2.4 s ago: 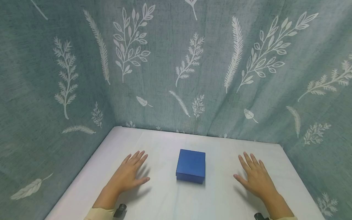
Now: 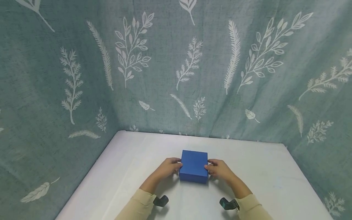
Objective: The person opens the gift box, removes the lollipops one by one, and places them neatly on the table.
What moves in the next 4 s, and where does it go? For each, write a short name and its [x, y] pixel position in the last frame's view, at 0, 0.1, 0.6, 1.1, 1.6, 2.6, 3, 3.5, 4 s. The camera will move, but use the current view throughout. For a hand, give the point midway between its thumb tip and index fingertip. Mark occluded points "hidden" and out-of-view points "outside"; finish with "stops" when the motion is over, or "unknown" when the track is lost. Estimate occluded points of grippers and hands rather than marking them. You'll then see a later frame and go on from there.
blue gift box lid: [194, 164] [194, 164] [194, 163] [195, 161] [195, 156] [191, 157] [192, 160] [189, 158] [164, 160]
left hand: [178, 161] [178, 161] [178, 160] [178, 159] [178, 152] [172, 147] [172, 155] [171, 154] [147, 155]
right hand: [201, 163] [201, 163] [201, 159] [202, 155] [206, 150] [194, 148] [194, 157] [196, 155] [173, 156]

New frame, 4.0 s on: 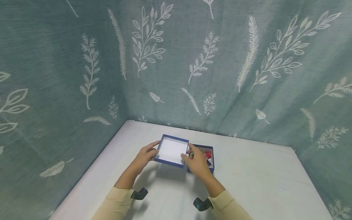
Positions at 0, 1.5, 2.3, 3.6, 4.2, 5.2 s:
blue gift box lid: [172, 151] [134, 167] stops
pink lollipop: hidden [204, 155] [204, 155] hidden hidden [231, 161]
left hand: [155, 145] [118, 163] [146, 148] [187, 156] stops
right hand: [181, 148] [140, 169] [156, 169] [198, 151] [199, 152] [224, 158]

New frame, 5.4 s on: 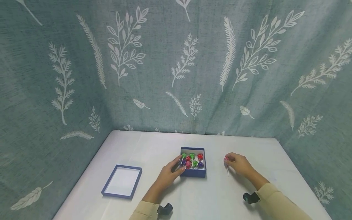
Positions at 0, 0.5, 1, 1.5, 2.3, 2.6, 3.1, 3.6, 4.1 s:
right hand: [220, 158] [221, 155] [219, 155] [218, 151] [194, 151] [189, 152] [187, 157] [186, 159] [185, 155]

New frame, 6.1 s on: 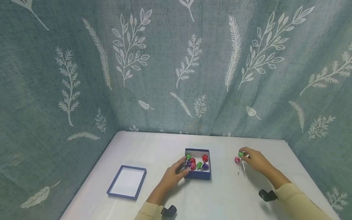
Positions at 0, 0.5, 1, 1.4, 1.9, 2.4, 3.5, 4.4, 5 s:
green lollipop: [241, 155] [233, 155] [238, 154] [245, 157] stops
right hand: [234, 153] [226, 154] [231, 153] [239, 156] [238, 157] [239, 157] [210, 157] [187, 158] [186, 157]

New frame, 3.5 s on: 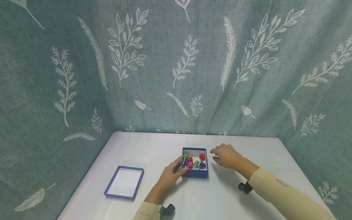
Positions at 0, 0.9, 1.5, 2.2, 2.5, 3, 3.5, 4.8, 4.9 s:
red lollipop: [190, 159] [190, 159] hidden hidden hidden hidden [193, 157] [238, 151] [241, 151]
right hand: [207, 155] [184, 157] [183, 156] [182, 155] [183, 156] [185, 160] [188, 157] [232, 151] [234, 151]

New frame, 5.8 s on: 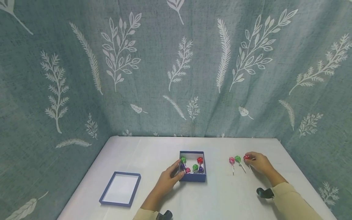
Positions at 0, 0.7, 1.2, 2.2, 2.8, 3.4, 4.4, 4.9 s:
right hand: [240, 158] [240, 157] [238, 157] [241, 158] [231, 152] [206, 153] [177, 157] [178, 159]

